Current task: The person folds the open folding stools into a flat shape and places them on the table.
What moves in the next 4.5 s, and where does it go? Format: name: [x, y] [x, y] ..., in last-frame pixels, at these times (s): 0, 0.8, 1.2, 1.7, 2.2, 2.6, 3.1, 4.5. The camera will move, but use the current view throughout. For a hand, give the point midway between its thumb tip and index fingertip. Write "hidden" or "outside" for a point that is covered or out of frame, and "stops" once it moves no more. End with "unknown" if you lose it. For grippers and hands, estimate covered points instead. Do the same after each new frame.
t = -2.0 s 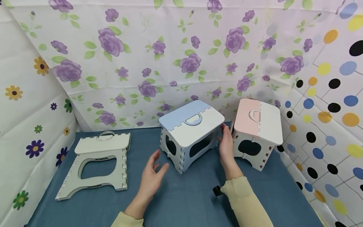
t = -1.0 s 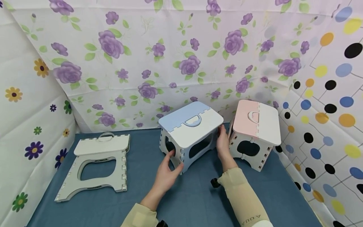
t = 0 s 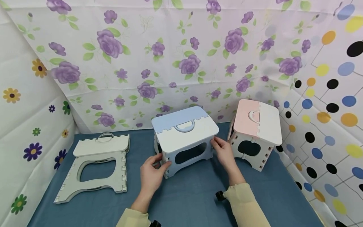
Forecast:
blue and white folding stool: [184, 139] [180, 142] stops
left hand: [166, 157] [155, 157] [152, 157] [151, 158] [154, 162] [155, 163] stops
right hand: [209, 137] [202, 149] [201, 152] [201, 152] [197, 157] [196, 161] stops

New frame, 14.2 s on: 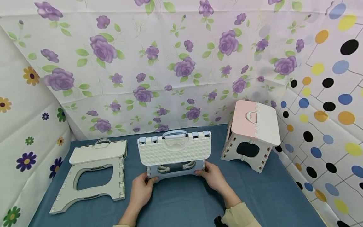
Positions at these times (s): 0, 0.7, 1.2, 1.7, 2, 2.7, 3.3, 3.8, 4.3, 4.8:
blue and white folding stool: [175, 155] [175, 156] [175, 155] [176, 156] [176, 156] [175, 156] [170, 152] [165, 155] [160, 157] [159, 160]
left hand: [156, 175] [155, 173] [151, 168] [152, 168] [152, 170] [152, 171] [148, 171] [139, 171] [134, 171] [134, 172]
right hand: [193, 167] [193, 168] [200, 164] [198, 166] [197, 165] [197, 166] [194, 165] [187, 168] [183, 170] [182, 168]

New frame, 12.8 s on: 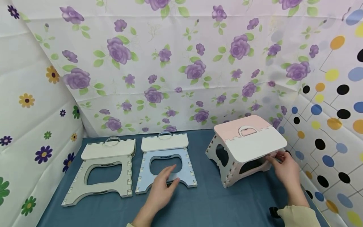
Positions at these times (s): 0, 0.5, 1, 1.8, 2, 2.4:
pink and white folding stool: [245, 149] [242, 150] [239, 149] [234, 148] stops
left hand: [176, 169] [188, 173] [196, 172] [202, 166] [205, 166] [209, 170]
right hand: [268, 152] [262, 161] [258, 163] [246, 166] stops

